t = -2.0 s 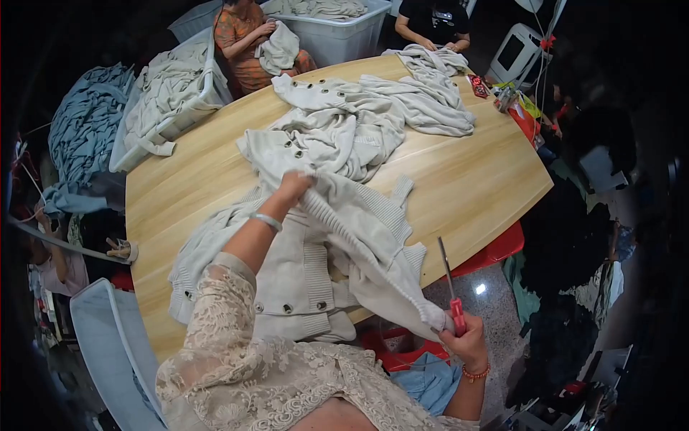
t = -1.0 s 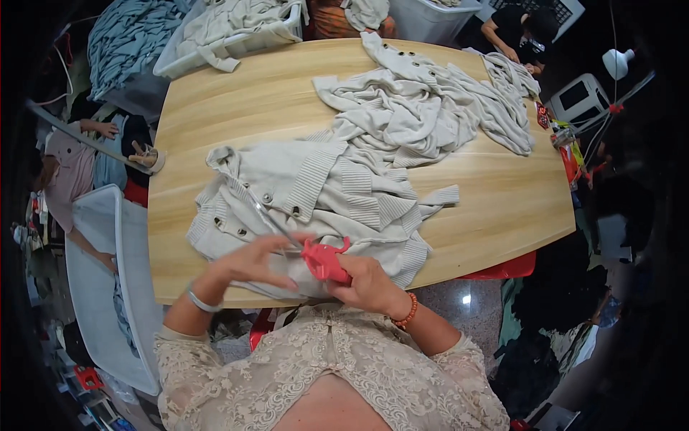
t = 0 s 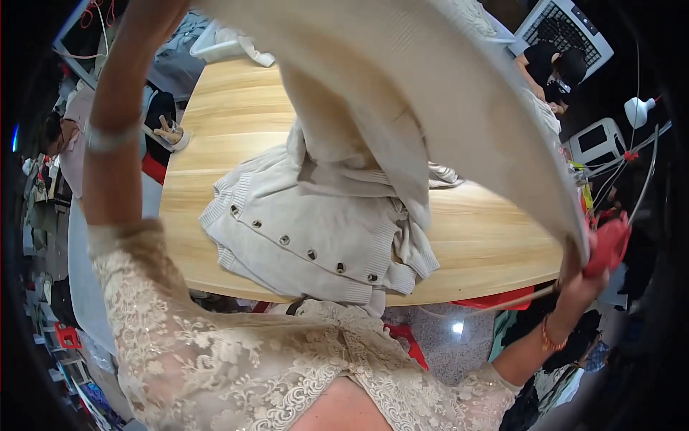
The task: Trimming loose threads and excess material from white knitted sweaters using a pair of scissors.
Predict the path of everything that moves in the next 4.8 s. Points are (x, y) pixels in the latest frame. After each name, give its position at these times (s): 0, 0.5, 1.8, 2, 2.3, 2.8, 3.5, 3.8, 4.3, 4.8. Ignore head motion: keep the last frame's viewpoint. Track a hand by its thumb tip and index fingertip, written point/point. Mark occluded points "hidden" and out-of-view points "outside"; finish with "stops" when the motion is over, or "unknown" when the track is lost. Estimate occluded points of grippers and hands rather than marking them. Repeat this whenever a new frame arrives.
red-handled tool with long metal tip: (609, 241) (425, 258) (433, 297) (429, 304) (376, 290) (284, 272) (389, 279) (396, 248) (354, 168) (351, 172)
white knitted button cardigan: (398, 97) (328, 219) (320, 220) (320, 220) (320, 220) (320, 220) (342, 225) (334, 221) (316, 222) (314, 213)
left hand: outside (236, 227)/(233, 214) (371, 286)/(382, 265) (369, 286)/(380, 264) (320, 273)/(319, 245) (231, 246)/(224, 229) (336, 167)/(330, 144) (323, 155)/(320, 150) (285, 300)/(296, 293) (206, 218)/(209, 209)
right hand: (575, 244)/(582, 233) (437, 267)/(443, 265) (435, 308)/(442, 302) (428, 315)/(436, 307) (376, 299)/(383, 291) (295, 281)/(299, 273) (385, 282)/(391, 267) (386, 251)/(392, 257) (343, 191)/(360, 185) (339, 193)/(340, 185)

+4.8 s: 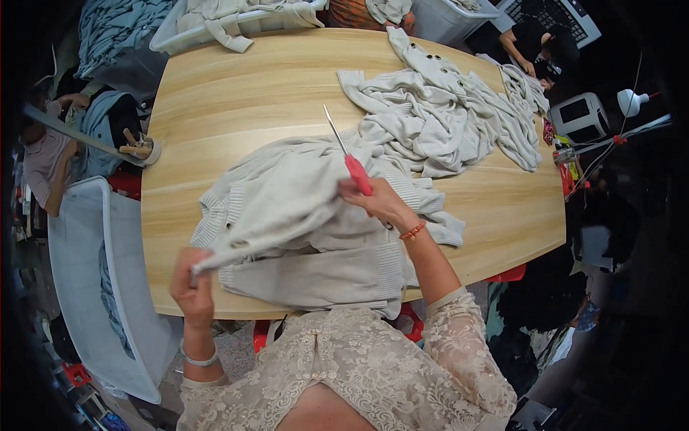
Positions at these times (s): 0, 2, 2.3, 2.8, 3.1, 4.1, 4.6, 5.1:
red-handled tool with long metal tip: (356, 172) (495, 171) (414, 274) (344, 283) (295, 288) (367, 295) (392, 298) (412, 299)
left hand: (206, 267)/(206, 255) (196, 250)/(198, 241) (238, 274)/(237, 263) (234, 271)/(232, 261) (238, 275)/(236, 266) (302, 278)/(296, 268) (331, 273)/(331, 264) (360, 271)/(361, 261)
right hand: (347, 199)/(344, 188) (471, 195)/(467, 189) (428, 280)/(428, 271) (354, 290)/(348, 277) (307, 296)/(303, 283) (375, 305)/(376, 295) (400, 307)/(400, 298) (415, 307)/(416, 299)

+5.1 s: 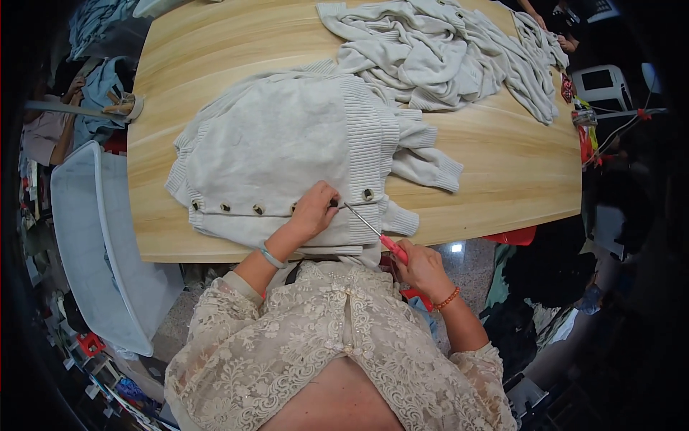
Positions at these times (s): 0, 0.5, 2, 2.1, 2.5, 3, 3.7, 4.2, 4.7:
red-handled tool with long metal tip: (393, 248) (414, 250) (497, 180) (503, 171) (471, 110) (470, 103) (467, 107) (485, 78) (297, 137)
white knitted button cardigan: (415, 67) (415, 67) (415, 67) (415, 67) (415, 67) (415, 67) (423, 103) (437, 97) (311, 129)
left hand: (336, 211)/(336, 199) (365, 200)/(370, 189) (332, 156)/(333, 128) (331, 156)/(332, 128) (333, 156)/(333, 128) (337, 151)/(337, 123) (338, 150)/(338, 122) (340, 147)/(340, 120) (303, 206)/(297, 178)
right hand: (395, 258)/(397, 248) (415, 261)/(421, 253) (484, 187)/(483, 195) (491, 174)/(488, 182) (457, 119)/(467, 127) (457, 116)/(468, 120) (460, 120)/(465, 123) (475, 89)/(474, 98) (317, 167)/(305, 148)

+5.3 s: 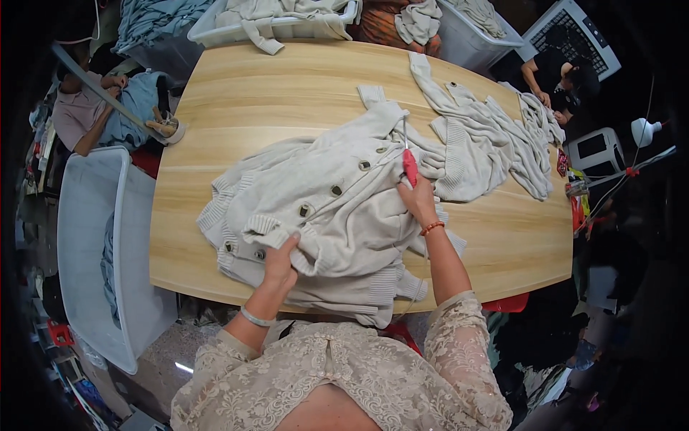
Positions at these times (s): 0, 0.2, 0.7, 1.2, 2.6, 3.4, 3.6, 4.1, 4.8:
red-handled tool with long metal tip: (409, 165) (463, 164) (413, 241) (409, 238) (374, 267) (281, 275) (285, 274) (396, 273) (380, 242)
white knitted button cardigan: (334, 205) (331, 185) (306, 210) (299, 212) (301, 218) (301, 218) (301, 218) (301, 218) (312, 218)
left hand: (295, 232)/(292, 220) (225, 192)/(228, 176) (248, 259)/(239, 235) (251, 281)/(261, 257) (371, 245)/(377, 217) (228, 246)/(223, 226) (226, 251)/(223, 232) (338, 248)/(340, 222) (253, 170)/(246, 163)
right hand: (402, 185)/(412, 182) (444, 187)/(443, 176) (400, 262)/(406, 250) (406, 256)/(409, 248) (377, 279)/(381, 264) (296, 286)/(300, 274) (296, 286)/(299, 272) (391, 287)/(398, 275) (376, 249)/(386, 250)

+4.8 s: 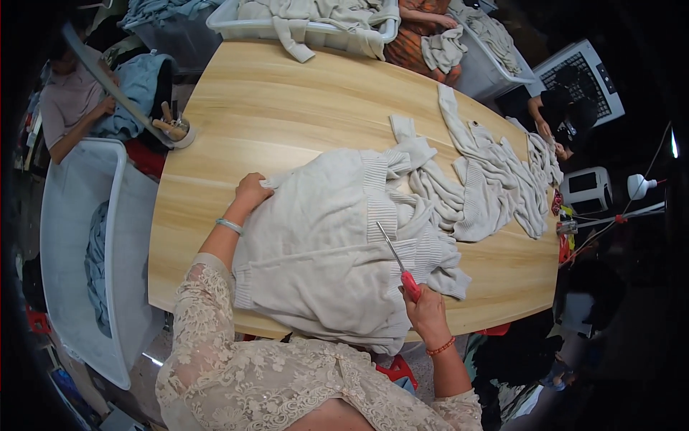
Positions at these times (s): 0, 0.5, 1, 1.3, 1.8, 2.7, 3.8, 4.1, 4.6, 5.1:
red-handled tool with long metal tip: (409, 283) (430, 237) (405, 176) (401, 172) (456, 256) (331, 322) (380, 334) (398, 336) (417, 342) (430, 344)
left hand: (274, 189)/(266, 179) (332, 264)/(342, 254) (321, 333)/(330, 328) (296, 321)/(304, 315) (243, 283)/(250, 277) (260, 293)/(258, 286) (328, 300)/(327, 293) (356, 303)/(358, 295) (378, 305)/(385, 296) (401, 309)/(403, 300)
right hand: (406, 291)/(414, 291) (415, 249)/(414, 251) (389, 195)/(406, 191) (383, 191)/(400, 192) (445, 273)/(455, 273) (336, 333)/(340, 324) (379, 343)/(385, 334) (395, 344)/(401, 337) (413, 348)/(418, 342) (425, 351)/(430, 347)

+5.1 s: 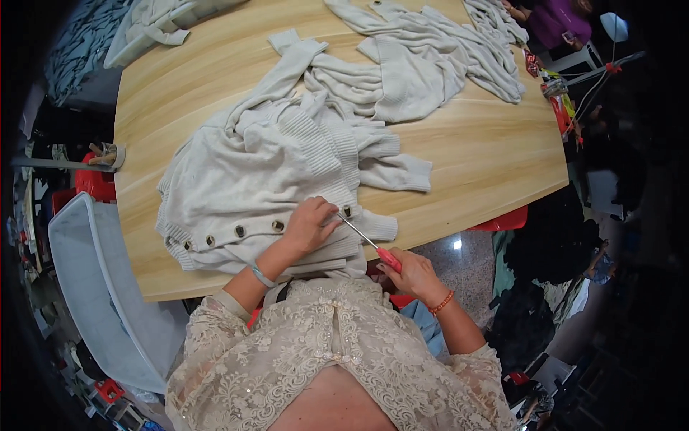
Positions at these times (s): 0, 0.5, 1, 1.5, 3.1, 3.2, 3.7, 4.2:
red-handled tool with long metal tip: (388, 258) (400, 237) (398, 97) (495, 145) (398, 182) (400, 190) (469, 156) (421, 171)
white knitted button cardigan: (411, 70) (411, 70) (415, 63) (427, 79) (446, 129) stops
white knitted button cardigan: (344, 84) (344, 84) (344, 84) (403, 120) (343, 134) (345, 138) (386, 122) (322, 159)
left hand: (338, 224)/(336, 213) (341, 222)/(347, 213) (315, 190)/(310, 159) (315, 188)/(311, 158) (312, 112)/(309, 104) (323, 118)/(320, 105) (348, 94)/(343, 95) (259, 162)/(257, 135)
right hand: (382, 268)/(391, 261) (394, 247)/(404, 247) (374, 113)/(396, 114) (481, 153)/(484, 155) (391, 190)/(395, 188) (392, 198)/(398, 197) (460, 164)/(458, 166) (415, 180)/(414, 177)

